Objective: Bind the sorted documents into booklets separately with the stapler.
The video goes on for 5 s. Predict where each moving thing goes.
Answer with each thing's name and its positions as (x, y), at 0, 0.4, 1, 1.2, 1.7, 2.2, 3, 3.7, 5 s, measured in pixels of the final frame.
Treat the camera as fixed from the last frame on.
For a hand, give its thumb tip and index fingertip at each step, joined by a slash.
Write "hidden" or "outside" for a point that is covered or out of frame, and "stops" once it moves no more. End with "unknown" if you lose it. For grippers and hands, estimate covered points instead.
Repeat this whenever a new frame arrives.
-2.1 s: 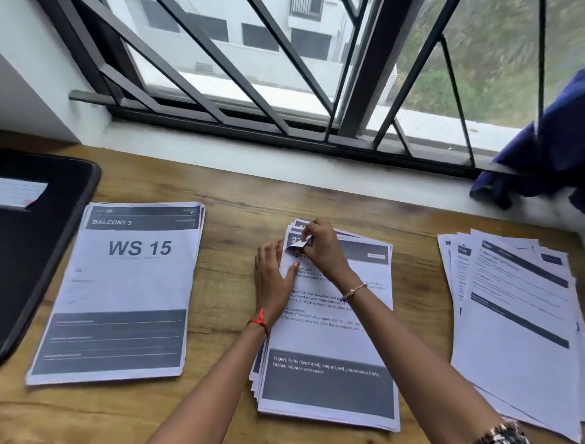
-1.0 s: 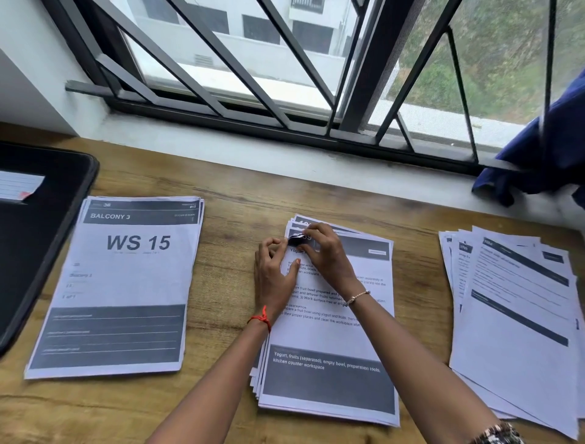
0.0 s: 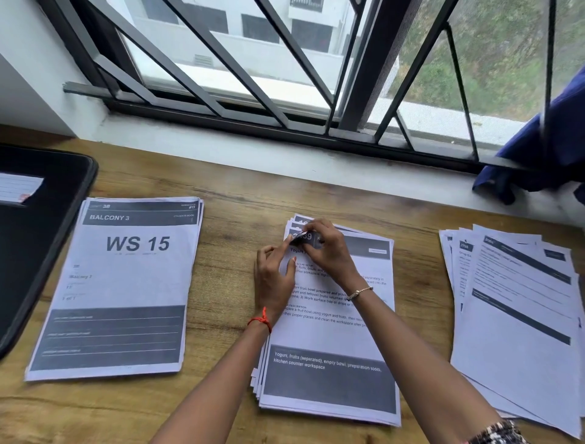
right hand: (300, 244)/(303, 232) (299, 244)/(299, 224) (304, 242)/(304, 226) (305, 244)/(302, 230) (306, 244)/(306, 218) (300, 242)/(306, 217) (301, 244)/(301, 227) (300, 243)/(300, 222) (306, 232)/(306, 207)

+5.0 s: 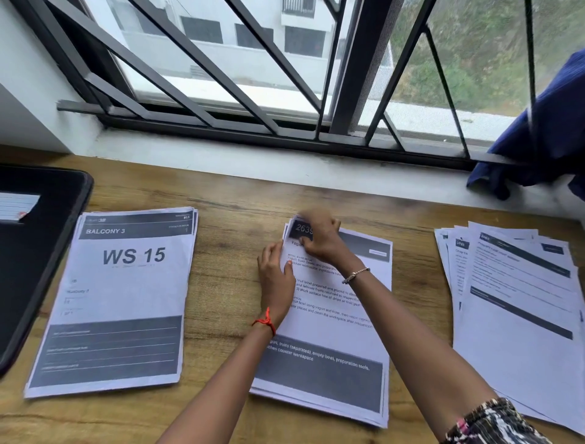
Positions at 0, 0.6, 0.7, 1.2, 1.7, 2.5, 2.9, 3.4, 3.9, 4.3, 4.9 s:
paper stack headed 2639 Kitchen: (329, 316) (328, 317) (329, 317) (327, 314) (327, 316) (352, 261) (347, 257) (339, 259) (333, 261) (318, 321) (323, 313)
left hand: (287, 261)/(279, 237) (287, 262)/(278, 241) (286, 262)/(277, 240) (275, 271)/(276, 281) (284, 287)/(290, 269) (295, 247)/(289, 226) (288, 276)/(283, 259) (287, 282)/(286, 268) (284, 275)/(288, 255) (285, 332)/(283, 313) (270, 286)/(270, 253)
right hand: (301, 237)/(300, 212) (295, 245)/(295, 219) (293, 249)/(293, 218) (366, 265)/(397, 274) (355, 285)/(374, 290) (404, 264)/(424, 264) (382, 287)/(388, 281) (368, 293)/(375, 288) (365, 280)/(370, 265) (351, 317)/(357, 320) (366, 302)/(363, 289)

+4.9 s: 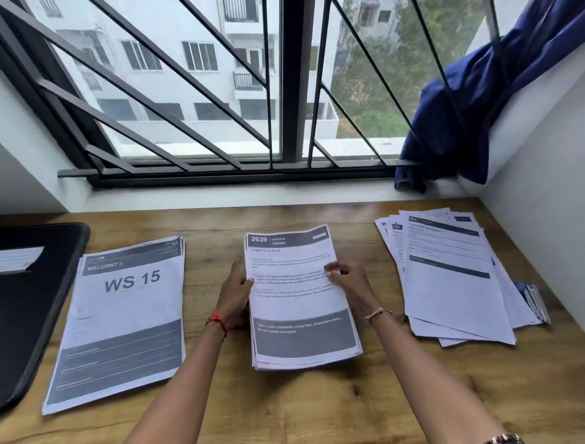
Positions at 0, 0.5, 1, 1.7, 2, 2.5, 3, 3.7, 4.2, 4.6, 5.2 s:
paper stack headed 2639 Kitchen: (297, 293) (296, 275) (302, 232) (297, 239) (312, 260) (295, 267) (290, 259) (301, 241) (301, 241) (303, 241) (298, 276)
left hand: (251, 279)/(247, 254) (263, 259)/(265, 249) (278, 229)/(272, 221) (277, 243)/(274, 234) (265, 229)/(219, 181) (251, 244)/(252, 241) (245, 248)/(244, 245) (268, 263)/(262, 247) (263, 267)/(260, 258) (262, 273)/(262, 267) (250, 275)/(251, 267)
right hand: (329, 278)/(324, 267) (323, 264)/(319, 261) (327, 237)/(329, 235) (328, 238)/(329, 248) (331, 232)/(333, 235) (317, 239)/(321, 222) (336, 254)/(341, 238) (331, 262)/(339, 256) (336, 266)/(340, 266) (338, 266)/(345, 265) (340, 281)/(341, 274)

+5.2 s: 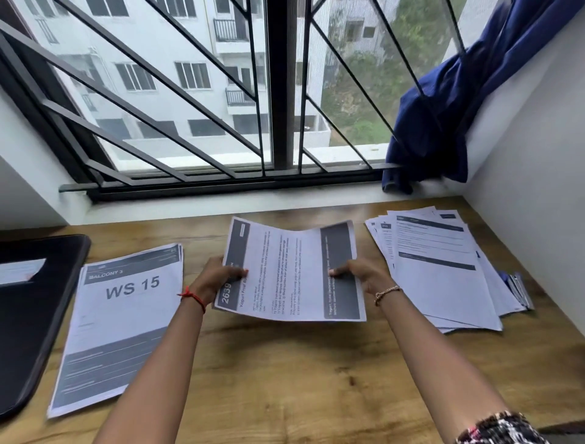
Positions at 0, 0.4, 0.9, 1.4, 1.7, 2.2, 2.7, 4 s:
paper stack headed 2639 Kitchen: (291, 274) (302, 287) (303, 289) (302, 288) (301, 288) (301, 287) (298, 278) (300, 292)
left hand: (245, 274)/(246, 267) (234, 292)/(240, 280) (234, 295)/(235, 290) (243, 333)/(244, 291) (240, 331)/(242, 295) (242, 335)/(242, 296) (241, 286)/(237, 277) (256, 277)/(262, 268)
right hand: (330, 277)/(331, 271) (342, 290)/(344, 287) (346, 279)/(357, 268) (347, 280)/(354, 269) (346, 281)/(351, 272) (345, 282)/(349, 273) (341, 287)/(348, 284) (340, 258)/(338, 262)

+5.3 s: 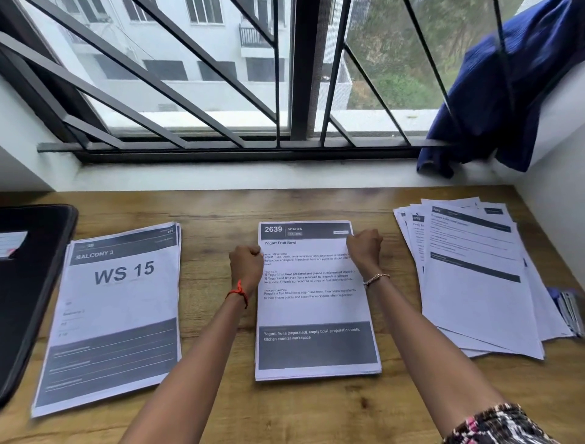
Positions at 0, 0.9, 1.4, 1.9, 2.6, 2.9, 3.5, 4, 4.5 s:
left hand: (257, 257)/(260, 257) (268, 248)/(266, 244) (268, 244)/(265, 237) (268, 247)/(265, 239) (264, 252)/(262, 247) (257, 259)/(259, 265) (255, 256)/(265, 259) (258, 256)/(260, 252) (258, 254)/(256, 250)
right hand: (353, 240)/(354, 246) (344, 233)/(347, 220) (348, 234)/(349, 223) (349, 235)/(347, 222) (349, 232)/(351, 232) (355, 237)/(354, 240) (357, 236)/(350, 242) stops

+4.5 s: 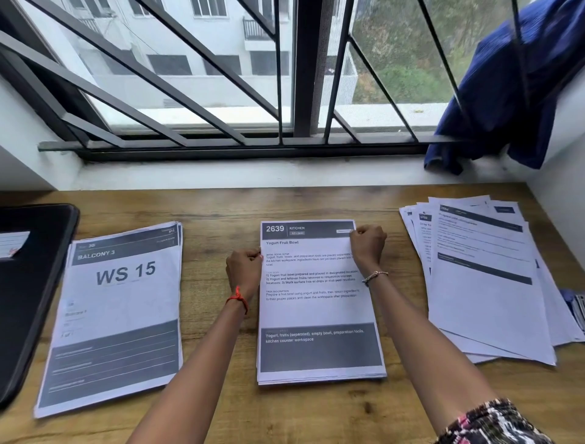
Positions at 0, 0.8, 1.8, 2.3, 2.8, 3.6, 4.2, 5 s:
paper stack headed WS 15: (115, 312) (115, 312) (115, 312) (115, 312) (115, 312) (116, 311) (135, 304) (101, 239)
left hand: (260, 255)/(258, 250) (259, 307)/(257, 316) (260, 338)/(260, 334) (242, 325)/(244, 326) (109, 326)/(116, 315) (50, 319)/(50, 314) (70, 299)/(76, 294) (41, 250)/(45, 233)
right hand: (359, 235)/(354, 244) (365, 271)/(365, 275) (368, 302)/(371, 313) (356, 285)/(365, 283) (244, 268)/(249, 262) (168, 286)/(166, 296) (167, 271)/(180, 269) (130, 239)/(159, 228)

